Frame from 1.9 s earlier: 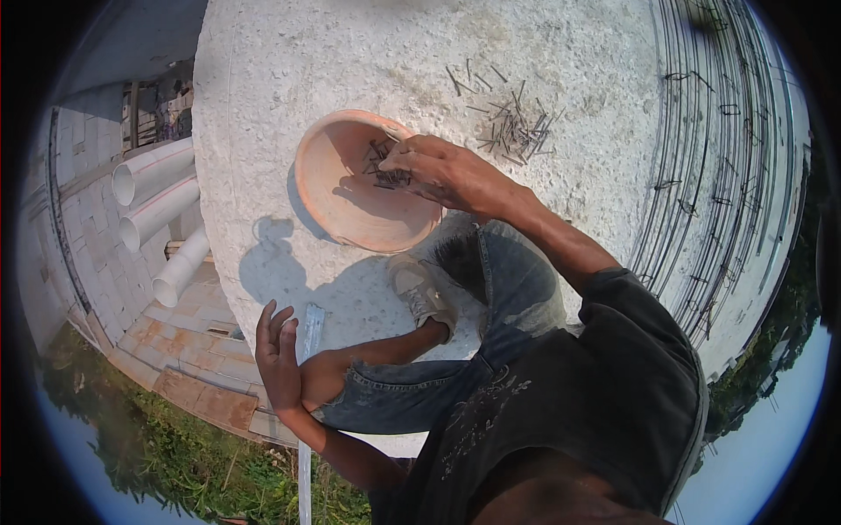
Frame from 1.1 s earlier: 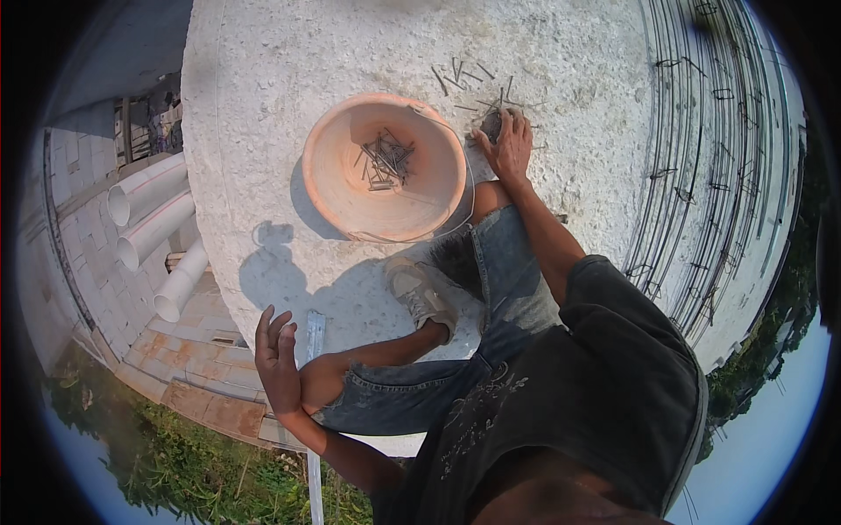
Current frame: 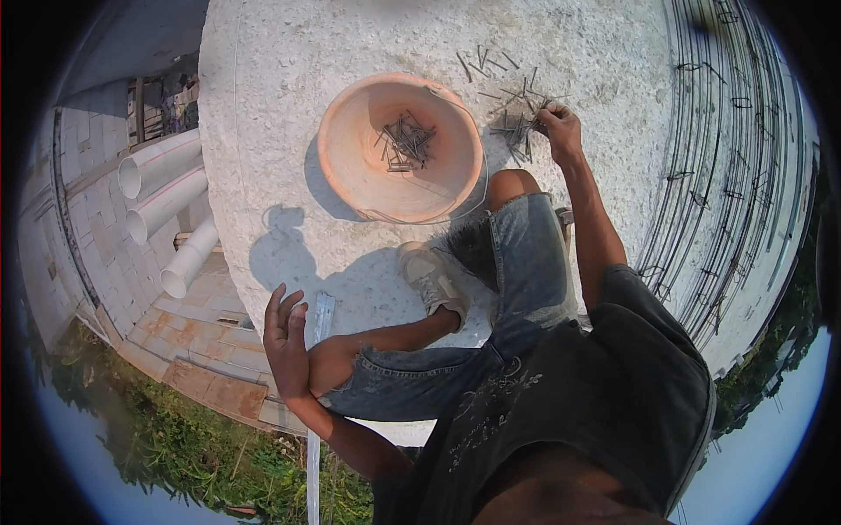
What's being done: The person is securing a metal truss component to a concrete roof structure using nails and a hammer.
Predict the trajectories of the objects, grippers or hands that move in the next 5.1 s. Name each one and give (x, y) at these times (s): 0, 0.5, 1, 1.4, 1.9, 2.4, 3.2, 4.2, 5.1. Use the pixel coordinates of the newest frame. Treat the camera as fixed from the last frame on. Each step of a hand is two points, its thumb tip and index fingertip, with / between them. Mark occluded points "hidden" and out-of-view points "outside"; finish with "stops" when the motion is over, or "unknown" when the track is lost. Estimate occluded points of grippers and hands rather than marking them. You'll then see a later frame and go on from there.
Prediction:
handful of dark nails: (540, 122) (402, 140) hidden hidden hidden hidden hidden hidden hidden
small bunch of nails: (484, 62) (484, 62) (482, 63) (491, 64) (482, 60) (448, 90) hidden hidden hidden
right hand: (538, 109)/(542, 106) (472, 81)/(472, 65) (469, 72)/(497, 53) (491, 69)/(500, 64) (489, 74)/(492, 72) (462, 118)/(465, 110) (480, 55)/(492, 54) (500, 93)/(507, 93) (534, 78)/(549, 84)

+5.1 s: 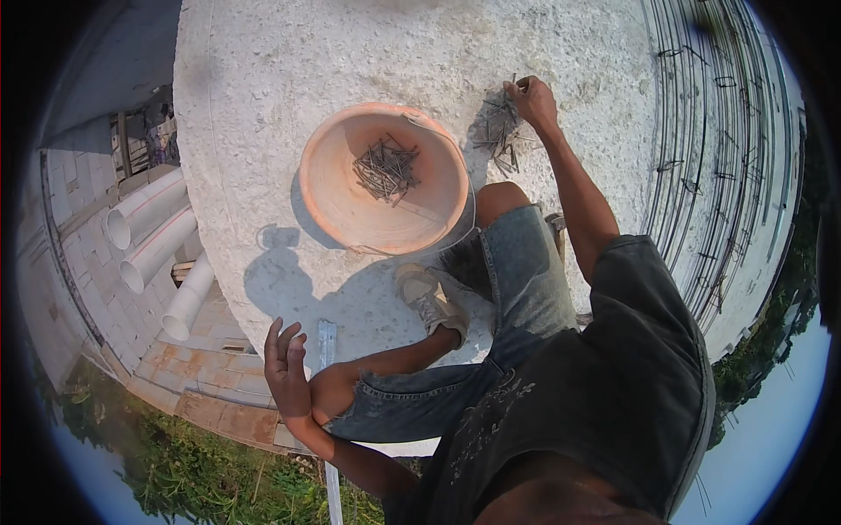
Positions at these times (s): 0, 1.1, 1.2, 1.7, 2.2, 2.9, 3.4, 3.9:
right hand: (506, 83)/(521, 87) (484, 79)/(510, 81) (490, 79)/(516, 79) (518, 83)/(528, 76) (503, 80)/(512, 70) (478, 103)/(469, 96) (446, 159)/(444, 150) (445, 184)/(442, 178)

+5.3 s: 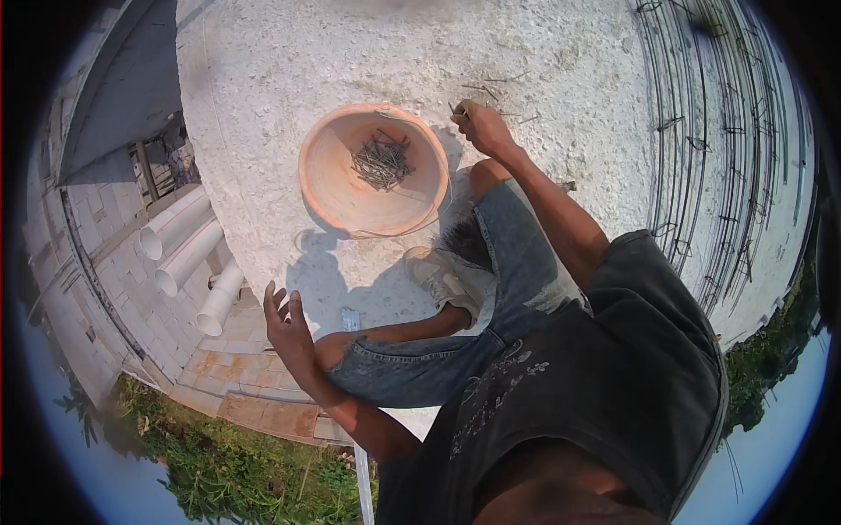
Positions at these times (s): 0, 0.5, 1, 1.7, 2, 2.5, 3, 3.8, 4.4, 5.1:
orange plastic bucket: (373, 169) (376, 164) (469, 28) (479, 20) stops
claw hammer with wooden handle: (566, 227) (566, 227) (566, 227) (566, 227) (566, 227) (566, 227) (566, 227) (562, 219) (490, 327) (363, 406)
steel nail: (455, 110) (478, 117) (523, 153) (575, 202) (539, 217) (351, 368) hidden hidden (327, 391) (350, 325)
left hand: (298, 288)/(271, 280) (364, 206)/(363, 208) (465, 73)/(466, 68) (462, 142)/(442, 126) (547, 231)/(542, 204) (354, 377)/(330, 360) (373, 453)/(364, 456) (365, 468)/(360, 463) (327, 394)/(324, 392) (353, 325)/(349, 319)
right hand: (458, 116)/(463, 114) (490, 132)/(482, 122) (598, 296)/(595, 288) (595, 189)/(575, 179) (551, 203)/(524, 198) (530, 165)/(521, 140) (577, 186)/(588, 175) (561, 195)/(571, 184) (517, 239)/(514, 204) (360, 413)/(354, 363)

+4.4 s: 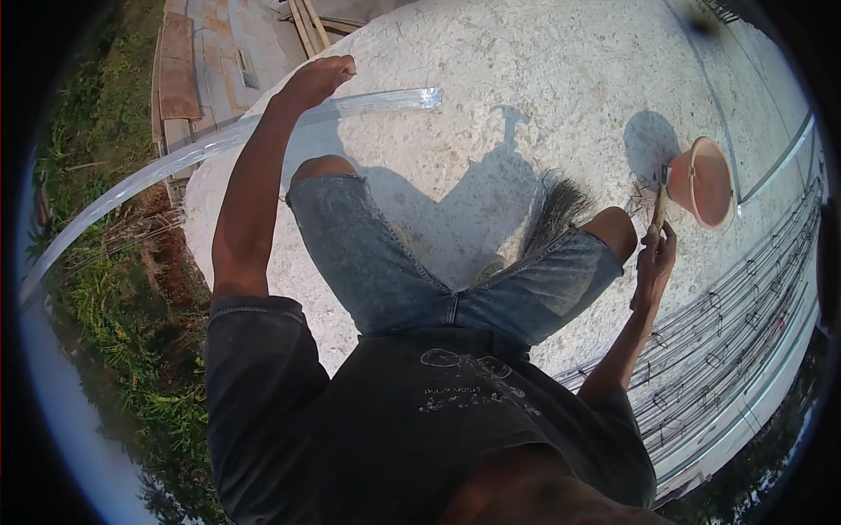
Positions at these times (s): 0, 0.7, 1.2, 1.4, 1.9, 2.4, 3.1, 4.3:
claw hammer with wooden handle: (657, 219) (697, 119) (569, 105) (526, 86) (451, 97) (424, 82) (413, 82) (406, 84)
steel nail: (350, 71) (421, 100) (434, 99) (426, 99) (431, 100) stops
left hand: (348, 71)/(346, 68) (426, 103)/(428, 99) (435, 103)/(437, 100) (429, 104)/(429, 103) stops
right hand: (656, 227)/(660, 221) (704, 118)/(712, 122) (592, 124)/(605, 127) (550, 110)/(563, 117) (465, 153)/(482, 150) (447, 141)/(461, 132) (436, 140)/(449, 125) (434, 141)/(446, 124)

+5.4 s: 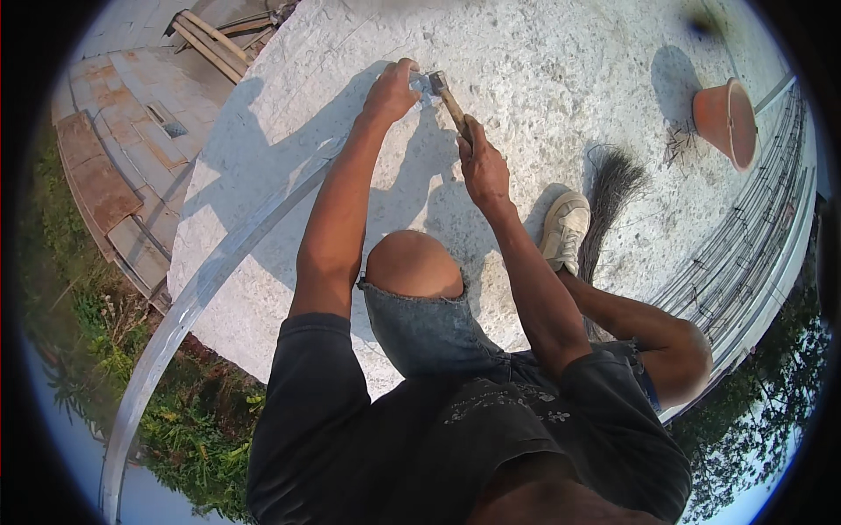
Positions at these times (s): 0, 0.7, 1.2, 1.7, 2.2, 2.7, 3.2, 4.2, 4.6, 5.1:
claw hammer with wooden handle: (455, 113) (478, 123) (448, 124) (466, 119) (449, 121) (516, 83) (490, 111) (513, 99) (448, 118) (478, 138)
left hand: (418, 91)/(412, 65) (413, 120)/(394, 95) (417, 119)/(396, 101) (419, 120)/(401, 94) (410, 113)/(391, 94) (415, 123)/(395, 103) (418, 113)/(397, 92) stops
right hand: (463, 142)/(471, 118) (470, 152)/(488, 125) (452, 152)/(459, 126) (462, 147)/(481, 122) (447, 148)/(463, 120) (484, 134)/(517, 102) (469, 144)/(502, 115) (483, 130)/(521, 104) (461, 152)/(460, 121) (482, 164)/(493, 135)

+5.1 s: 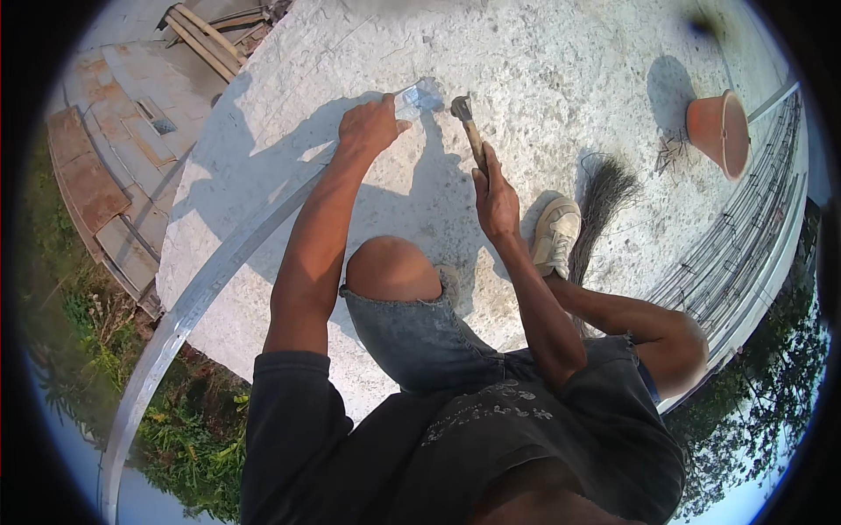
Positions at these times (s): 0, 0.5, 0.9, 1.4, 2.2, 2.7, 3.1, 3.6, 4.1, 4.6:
claw hammer with wooden handle: (473, 136) (477, 94) (472, 108) (512, 128) (547, 160) stops
steel nail: hidden hidden hidden hidden hidden hidden (669, 156) (580, 83) (606, 192) (575, 96)
left hand: (409, 112)/(386, 92) (410, 115)/(390, 93) (412, 117)/(392, 97) (414, 113)/(392, 95) (367, 132)/(367, 96) (356, 137)/(356, 102) (365, 137)/(363, 101) (556, 119)/(567, 81) (590, 193)/(608, 179) (582, 111)/(576, 107)
right hand: (477, 164)/(489, 135) (477, 121)/(490, 91) (477, 139)/(484, 113) (535, 154)/(534, 129) (677, 202)/(680, 196) (670, 188)/(671, 185) (668, 154)/(669, 152) (612, 107)/(615, 99) (617, 206)/(620, 202) (619, 200)/(611, 191)

